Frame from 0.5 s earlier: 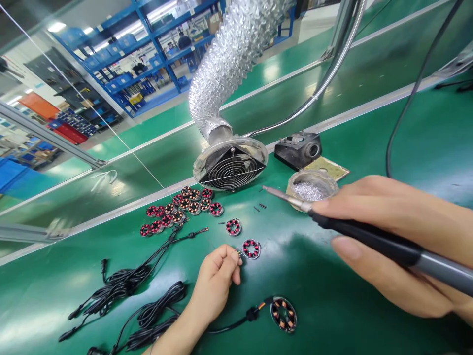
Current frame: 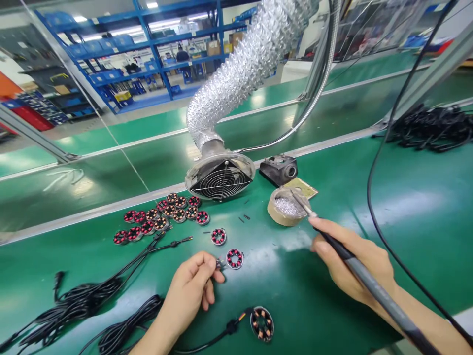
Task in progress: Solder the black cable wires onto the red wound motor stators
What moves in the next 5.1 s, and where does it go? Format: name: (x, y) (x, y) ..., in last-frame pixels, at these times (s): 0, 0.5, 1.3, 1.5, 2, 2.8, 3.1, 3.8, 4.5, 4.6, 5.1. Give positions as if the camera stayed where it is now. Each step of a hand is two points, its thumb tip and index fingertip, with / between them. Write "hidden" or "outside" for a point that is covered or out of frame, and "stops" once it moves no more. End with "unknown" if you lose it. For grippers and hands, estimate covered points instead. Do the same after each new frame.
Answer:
grey soldering iron: (358, 268) (248, 269) (242, 272) (243, 268) (182, 210) (129, 159) (169, 152) (185, 235) (245, 276) (250, 275) (239, 242)
red wound motor stator: (234, 258) (232, 260) hidden hidden hidden hidden hidden (136, 168) stops
black cable bunch with stator: (133, 325) (119, 335) (124, 333) outside (137, 348) (62, 176) (120, 163) (90, 171) stops
red wound motor stator: (218, 237) (218, 237) (218, 237) (218, 237) (218, 237) hidden hidden hidden (234, 260) (238, 261) (235, 256)
coiled black cable: (63, 318) (63, 318) (63, 318) (63, 318) (63, 318) (63, 318) (63, 318) (49, 353) outside outside outside
coiled black cable: (87, 295) (87, 295) (87, 295) (87, 295) (87, 295) (87, 295) (87, 295) (87, 295) (94, 297) (93, 297) (104, 295)
thin solder wire: (118, 146) (104, 121) (154, 110) (160, 65) (35, 95) (22, 189) outside (122, 133) (117, 105) (163, 169) (188, 161)
left hand: (222, 256)/(217, 274) (224, 263)/(215, 277) (223, 269)/(232, 282) (173, 274)/(185, 284) outside/(126, 349) (22, 224)/(42, 218) outside/(5, 271) (79, 339)/(93, 324) (155, 282)/(160, 285) (169, 258)/(174, 256) (192, 218)/(199, 215)
right hand: (316, 235)/(304, 224) (233, 262)/(221, 263) (227, 258)/(218, 263) (230, 260)/(215, 257) unknown

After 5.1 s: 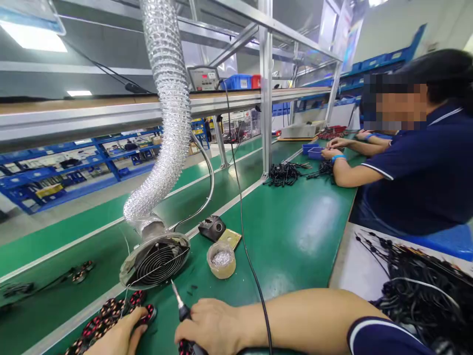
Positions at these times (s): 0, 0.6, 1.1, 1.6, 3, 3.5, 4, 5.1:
grey soldering iron: (188, 323) (205, 344) outside outside (199, 354) (195, 346) (192, 337) (193, 351)
red wound motor stator: (188, 348) outside outside outside outside hidden hidden hidden
red wound motor stator: (149, 314) (170, 348) stops
thin solder wire: (127, 251) (53, 235) (51, 236) (50, 249) (76, 234) (73, 224) hidden (31, 236)
left hand: (134, 323)/(145, 314) outside outside outside outside outside outside outside
right hand: outside/(174, 339) outside/(177, 343) outside outside outside/(172, 354) unknown

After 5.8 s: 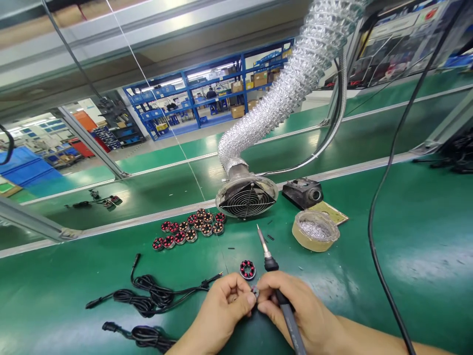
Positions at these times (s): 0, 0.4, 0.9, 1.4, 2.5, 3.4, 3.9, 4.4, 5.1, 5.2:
grey soldering iron: (285, 308) (285, 306) (288, 316) (282, 317) (308, 291) (284, 297) (315, 294) (337, 268) (338, 275) (338, 276)
coiled black cable: (152, 337) (150, 338) (149, 338) (150, 338) (153, 329) (154, 341) (160, 338) (167, 332) stops
thin solder wire: (176, 138) (173, 140) (171, 143) (172, 146) (175, 157) (179, 165) (188, 168) (190, 174) stops
left hand: (263, 293)/(249, 302) (265, 291)/(250, 305) (257, 286)/(249, 305) (267, 304)/(264, 317) (249, 286)/(244, 296) (246, 282)/(239, 292) (248, 276)/(244, 288) (249, 277)/(246, 289) stops
right hand: (267, 298)/(261, 294) (269, 292)/(257, 290) (271, 299)/(261, 299) (265, 303)/(255, 304) (280, 271)/(266, 260) (260, 273)/(247, 271) (280, 271)/(262, 255) (298, 273)/(287, 271) (298, 279)/(288, 278) (300, 279)/(288, 278)

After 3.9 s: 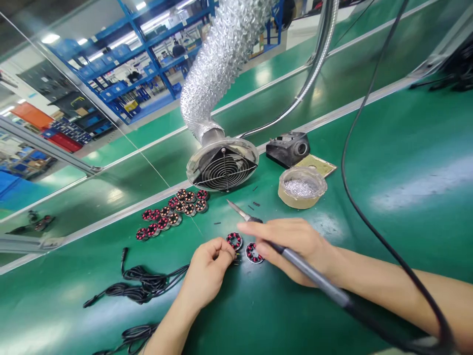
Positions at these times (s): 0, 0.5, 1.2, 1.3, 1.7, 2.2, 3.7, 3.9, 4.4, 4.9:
grey soldering iron: (297, 260) (321, 226) (323, 233) (323, 234) (323, 235) (323, 234) (325, 236) (326, 239) (331, 250) (330, 252)
coiled black cable: (138, 336) (145, 329) (146, 328) (146, 328) (147, 326) (149, 325) (150, 324) stops
thin solder wire: (135, 146) (140, 153) (142, 155) (142, 155) (145, 156) (145, 158) (147, 159) stops
right hand: (260, 242)/(239, 230) (281, 239)/(269, 240) (281, 244)/(270, 247) (283, 244)/(270, 247) (282, 244)/(271, 247) (282, 244)/(270, 247) (284, 243)/(272, 247) (284, 245)/(271, 250) (287, 250)/(272, 255) (286, 250)/(273, 257)

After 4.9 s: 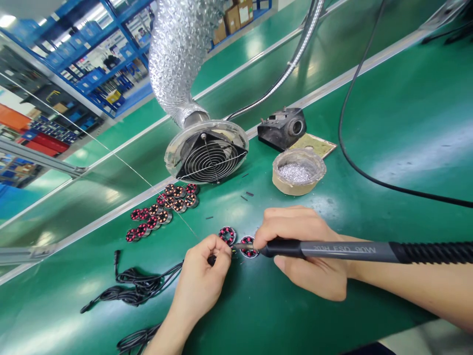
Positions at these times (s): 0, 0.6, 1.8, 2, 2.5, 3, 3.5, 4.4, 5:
grey soldering iron: (331, 249) (331, 248) (332, 246) (329, 242) (288, 251) (274, 252) (275, 254) (316, 236) (312, 235)
coiled black cable: (137, 338) (139, 341) (141, 342) (140, 343) (133, 349) (132, 353) (133, 347) stops
thin solder wire: (115, 155) (121, 150) (123, 152) (121, 152) (114, 161) (116, 145) (112, 145) (105, 147) (101, 144)
left hand: (227, 246)/(226, 261) (226, 247)/(225, 263) (226, 248)/(225, 262) (226, 248)/(226, 262) (227, 245)/(226, 260) (230, 255)/(235, 263) (234, 262)/(241, 268) (231, 258)/(238, 247) (231, 260)/(237, 246)
right hand: (280, 249)/(265, 259) (280, 250)/(266, 258) (276, 245)/(264, 249) (272, 243)/(258, 242) (247, 232)/(231, 229) (243, 245)/(228, 244) (247, 247)/(228, 245) (268, 245)/(257, 244) (265, 246)/(253, 249)

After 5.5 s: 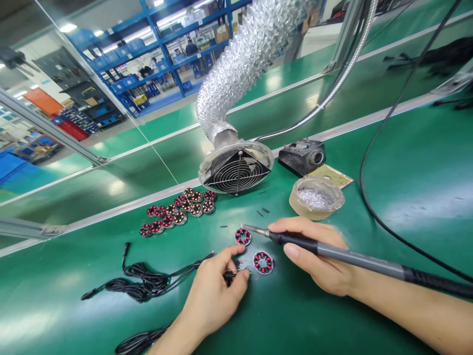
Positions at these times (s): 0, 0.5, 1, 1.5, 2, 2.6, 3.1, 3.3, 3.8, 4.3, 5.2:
grey soldering iron: (340, 253) (304, 278) (296, 276) (299, 312) (303, 293) (365, 298) (370, 291) (367, 292) (363, 294) (371, 298) (300, 293)
red wound motor stator: (263, 262) (270, 267) (268, 271) hidden hidden (270, 270) (270, 270) (270, 270) (270, 270) (270, 270) hidden
coiled black cable: (140, 341) (133, 351) (133, 349) (138, 350) (138, 352) (140, 347) (142, 343) (142, 342) (142, 343) (142, 343) (140, 341)
thin solder wire: (148, 141) (139, 140) (136, 138) (137, 134) (135, 133) (136, 143) (142, 148) (145, 149) (146, 151) (146, 151) (144, 145)
left hand: (244, 270)/(246, 259) (243, 274)/(240, 284) (247, 277)/(243, 283) (253, 282)/(251, 290) (246, 274)/(247, 284) (247, 269)/(247, 277) (249, 268)/(250, 279) stops
right hand: (282, 242)/(268, 229) (269, 268)/(258, 264) (265, 257)/(253, 262) (258, 276)/(247, 286) (263, 266)/(252, 275) (290, 261)/(268, 245) (310, 275)/(291, 279) (309, 277)/(290, 281) (306, 278)/(288, 282) (312, 278)/(293, 277) (261, 262)/(252, 272)

